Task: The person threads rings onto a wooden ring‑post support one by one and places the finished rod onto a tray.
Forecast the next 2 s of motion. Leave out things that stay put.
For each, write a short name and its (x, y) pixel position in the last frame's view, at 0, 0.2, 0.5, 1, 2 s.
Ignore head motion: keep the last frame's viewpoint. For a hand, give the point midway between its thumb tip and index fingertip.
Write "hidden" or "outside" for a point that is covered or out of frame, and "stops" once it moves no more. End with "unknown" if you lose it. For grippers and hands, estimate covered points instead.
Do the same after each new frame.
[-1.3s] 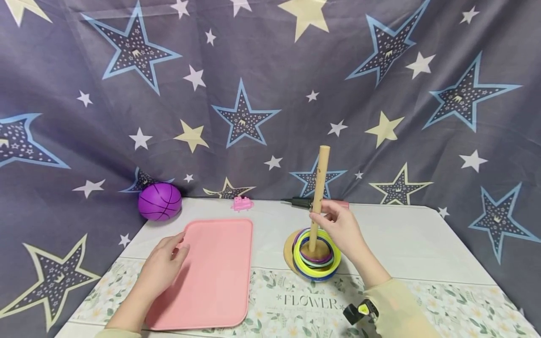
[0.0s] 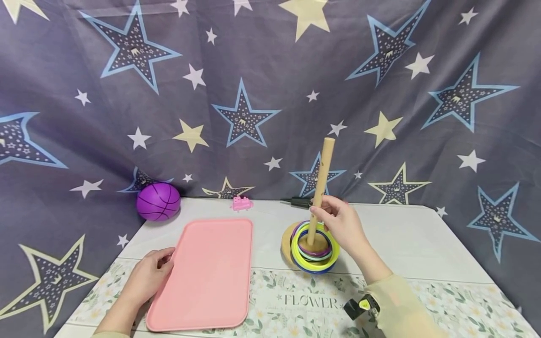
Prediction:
wooden ring post with colored rings: (314, 223) (308, 218) (292, 216) (260, 217) (221, 228)
right hand: (306, 208) (300, 203) (282, 199) (250, 198) (207, 210)

